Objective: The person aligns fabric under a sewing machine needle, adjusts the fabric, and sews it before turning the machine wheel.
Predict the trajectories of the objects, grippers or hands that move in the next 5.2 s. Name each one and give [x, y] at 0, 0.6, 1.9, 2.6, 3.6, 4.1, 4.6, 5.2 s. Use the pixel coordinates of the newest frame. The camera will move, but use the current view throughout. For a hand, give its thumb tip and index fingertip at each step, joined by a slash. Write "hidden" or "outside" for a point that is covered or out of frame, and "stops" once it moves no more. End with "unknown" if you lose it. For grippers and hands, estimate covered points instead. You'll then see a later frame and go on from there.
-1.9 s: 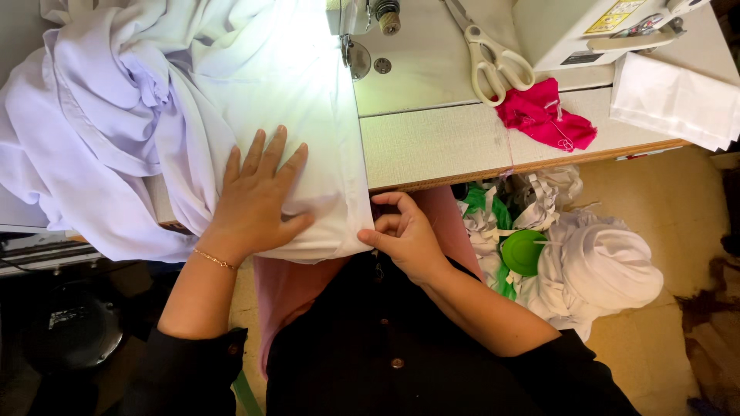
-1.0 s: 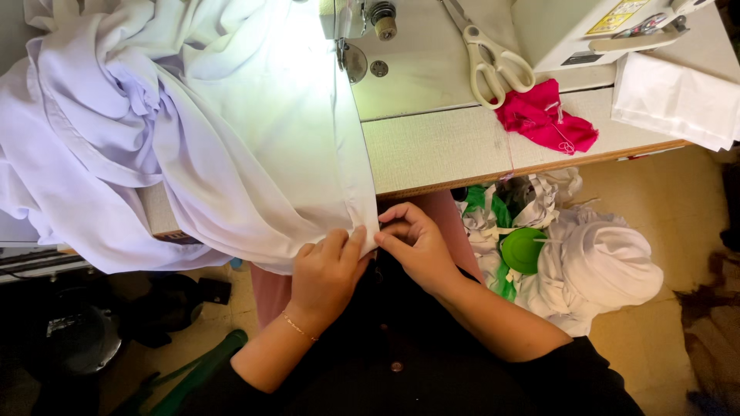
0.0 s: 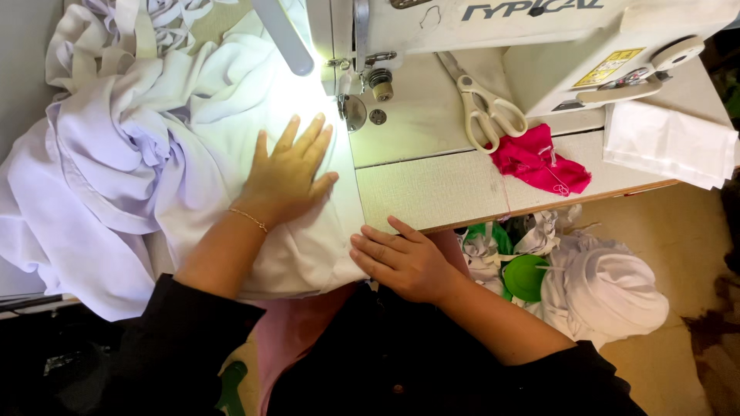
large white fabric garment: [206, 168] [203, 171] [208, 171] [197, 152] [207, 172] [208, 167] [205, 163] [202, 166]
left hand: [337, 173]/[329, 129] [319, 167]/[301, 124] [321, 211]/[309, 166] [301, 71]/[318, 63] [354, 207]/[330, 155] [345, 227]/[344, 179] [346, 198]/[343, 153] [323, 190]/[305, 143]
right hand: [363, 269]/[351, 255] [367, 274]/[353, 259] [361, 283]/[350, 277] [360, 276]/[351, 274] [358, 286]/[349, 279] [356, 289]/[346, 281] [352, 255]/[344, 250] [362, 229]/[356, 224]

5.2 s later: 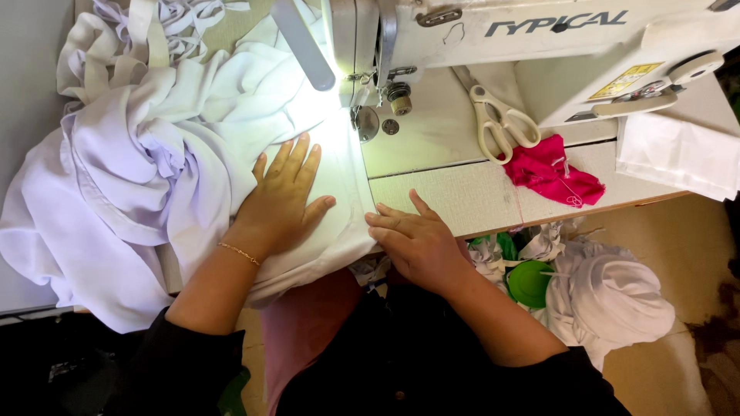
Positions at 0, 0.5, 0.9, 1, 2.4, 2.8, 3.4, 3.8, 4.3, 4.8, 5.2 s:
large white fabric garment: [214, 173] [215, 172] [214, 168] [212, 168] [223, 179] [222, 176] [230, 183] [230, 183] [247, 184] [218, 177] [215, 177]
left hand: [334, 198]/[317, 150] [363, 212]/[361, 170] [361, 199]/[360, 162] [356, 192]/[357, 154] [283, 259]/[265, 242] [313, 201]/[298, 206] [366, 261]/[379, 249] [392, 307]/[397, 299] [296, 117]/[284, 79] [336, 207]/[324, 164] [334, 233]/[319, 193]
right hand: [375, 239]/[368, 233] [371, 243]/[360, 235] [368, 229]/[362, 225] [366, 222]/[362, 217] [398, 301]/[386, 277] [415, 295]/[403, 293] [357, 378]/[325, 323] [405, 253]/[407, 226] [365, 271]/[365, 245] [365, 251]/[387, 242] [391, 248]/[398, 249]

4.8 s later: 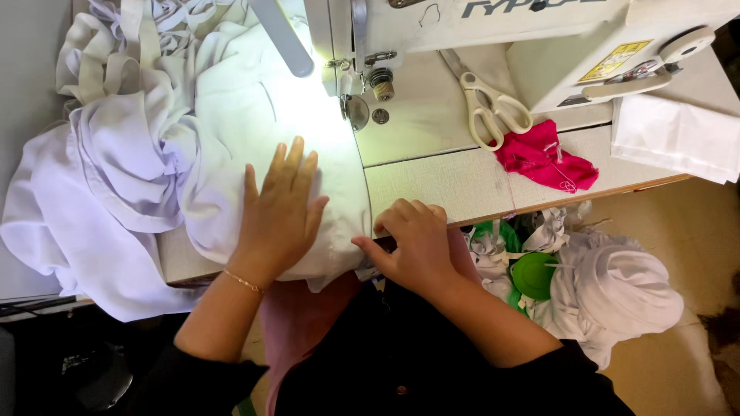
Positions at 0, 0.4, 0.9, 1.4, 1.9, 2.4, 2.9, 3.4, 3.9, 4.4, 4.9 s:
left hand: [326, 196]/[313, 154] [325, 222]/[310, 183] [362, 251]/[335, 246] [353, 227]/[339, 223] [337, 224]/[332, 219] [357, 258]/[351, 233] [309, 195]/[289, 157] [349, 204]/[335, 148] [359, 224]/[334, 151] [349, 204]/[337, 156] [348, 201]/[334, 154]
right hand: [355, 238]/[377, 230] [380, 235]/[388, 236] [390, 240]/[373, 237] [371, 242]/[365, 241] [374, 243]/[368, 234] [388, 234]/[364, 227] [379, 251]/[357, 240] [364, 253]/[348, 224] [370, 247]/[356, 237] [366, 240]/[363, 240] [370, 245]/[368, 244]

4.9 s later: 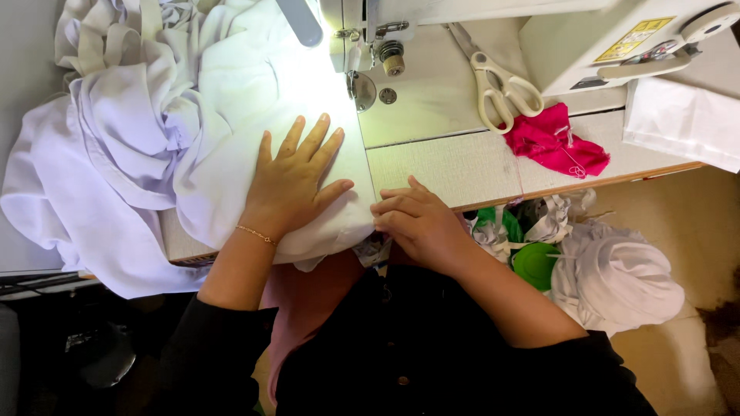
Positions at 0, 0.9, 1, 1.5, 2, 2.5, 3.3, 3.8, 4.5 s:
large white fabric garment: [203, 141] [205, 141] [206, 141] [203, 139] [202, 135] [197, 137] [176, 143] [172, 137] [205, 154]
left hand: [354, 182]/[341, 134] [359, 184]/[353, 136] [362, 193]/[344, 136] [352, 189]/[346, 135] [354, 165]/[344, 110] [347, 133]/[335, 88] [277, 100]/[272, 95] [275, 78]/[264, 77] [283, 195]/[281, 163]
right hand: [376, 226]/[374, 225] [368, 249]/[358, 213] [373, 250]/[364, 211] [353, 255]/[355, 211] [352, 231]/[359, 188] [350, 195]/[360, 160] [360, 175]/[380, 136] [329, 227]/[319, 206] [371, 321]/[372, 317]

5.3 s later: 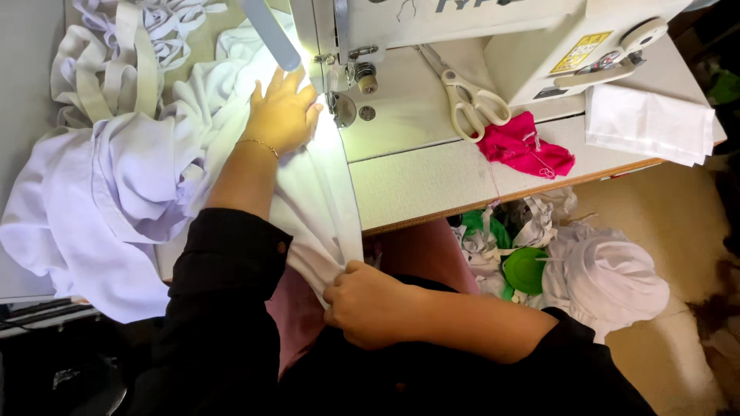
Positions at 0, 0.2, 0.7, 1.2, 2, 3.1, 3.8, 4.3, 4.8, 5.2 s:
left hand: [316, 103]/[316, 101] [291, 105]/[299, 96] [353, 215]/[327, 229] [374, 258]/[368, 247] [308, 86]/[301, 77] [321, 219]/[329, 181] [356, 230]/[342, 180] [372, 272]/[369, 262] [357, 191]/[352, 159] [337, 152]/[321, 102]
right hand: [349, 328]/[346, 322] [348, 327]/[345, 321] [348, 331]/[330, 320] [376, 242]/[386, 225] [367, 249]/[369, 230] [363, 261]/[362, 250] [374, 267]/[372, 241] [381, 262]/[380, 250] [370, 239]/[356, 221] [358, 262]/[355, 219]

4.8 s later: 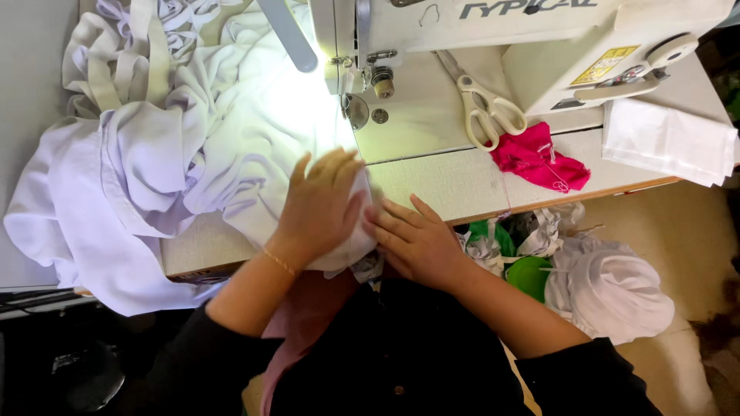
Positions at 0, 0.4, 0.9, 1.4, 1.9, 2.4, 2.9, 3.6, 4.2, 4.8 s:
large white fabric garment: [203, 164] [206, 158] [204, 153] [207, 153] [202, 151] [203, 150] [200, 145] [224, 152] [233, 152] [222, 188]
left hand: [365, 193]/[361, 161] [346, 152]/[332, 101] [347, 149]/[332, 100] [353, 161]/[337, 114] [349, 138]/[331, 97] [348, 151]/[328, 100] [289, 212]/[287, 157] [247, 127]/[209, 140] [251, 176]/[226, 171] [389, 360]/[370, 310]
right hand: [376, 244]/[362, 225] [362, 266]/[362, 222] [357, 272]/[357, 219] [348, 259]/[346, 204] [342, 231]/[347, 178] [338, 225]/[347, 175] [358, 217]/[371, 201] [370, 191]/[375, 167] [312, 289]/[327, 249] [371, 317]/[391, 270]

